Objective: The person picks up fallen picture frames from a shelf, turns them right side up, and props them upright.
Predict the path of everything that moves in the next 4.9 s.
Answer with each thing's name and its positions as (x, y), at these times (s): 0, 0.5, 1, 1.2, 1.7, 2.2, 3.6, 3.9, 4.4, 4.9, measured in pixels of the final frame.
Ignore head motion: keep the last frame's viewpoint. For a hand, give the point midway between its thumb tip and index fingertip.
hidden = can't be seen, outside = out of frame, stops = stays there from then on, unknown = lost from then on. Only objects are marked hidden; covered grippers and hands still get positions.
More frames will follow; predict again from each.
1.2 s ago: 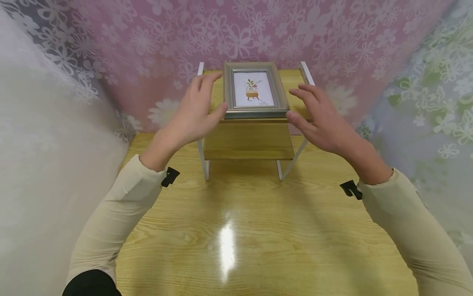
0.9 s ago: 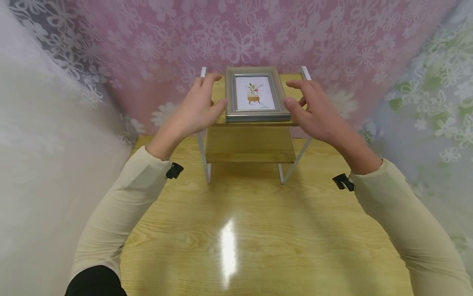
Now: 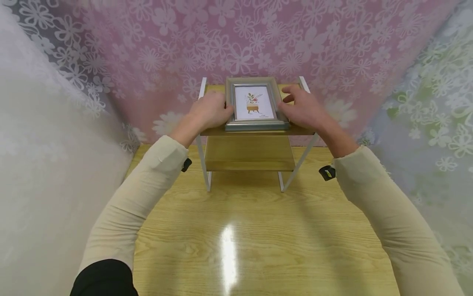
silver picture frame with plant print: (254, 103) (255, 103) (258, 96) (257, 90) (258, 82) (260, 78) (259, 84) (261, 80) stops
left hand: (230, 112) (232, 112) (239, 107) (238, 102) (235, 93) (234, 88) stops
right hand: (285, 96) (285, 101) (287, 99) (288, 96) (293, 92) (295, 92) (295, 92) (297, 90) stops

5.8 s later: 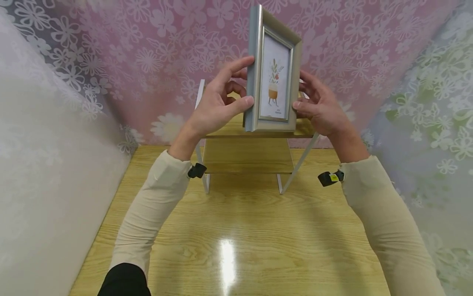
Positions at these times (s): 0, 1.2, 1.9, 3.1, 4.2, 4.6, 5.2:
silver picture frame with plant print: (274, 75) (284, 71) stops
left hand: (256, 81) (264, 98) (264, 105) (254, 105) (248, 101) (245, 99) (243, 96)
right hand: (299, 87) (306, 82) stops

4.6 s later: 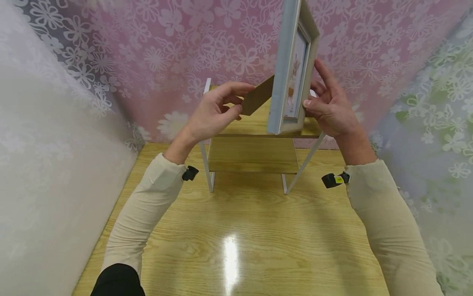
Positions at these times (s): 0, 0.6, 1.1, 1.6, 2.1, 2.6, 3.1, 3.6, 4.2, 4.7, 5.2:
silver picture frame with plant print: (294, 71) (295, 71) (293, 71) (295, 69) (293, 68) (288, 70) (277, 74) (275, 75) (273, 77) (272, 79) (271, 81)
left hand: (251, 98) (249, 96) (246, 96) (256, 87) (274, 82) (263, 84) (247, 84) (243, 87) (240, 91) (239, 92) (238, 96)

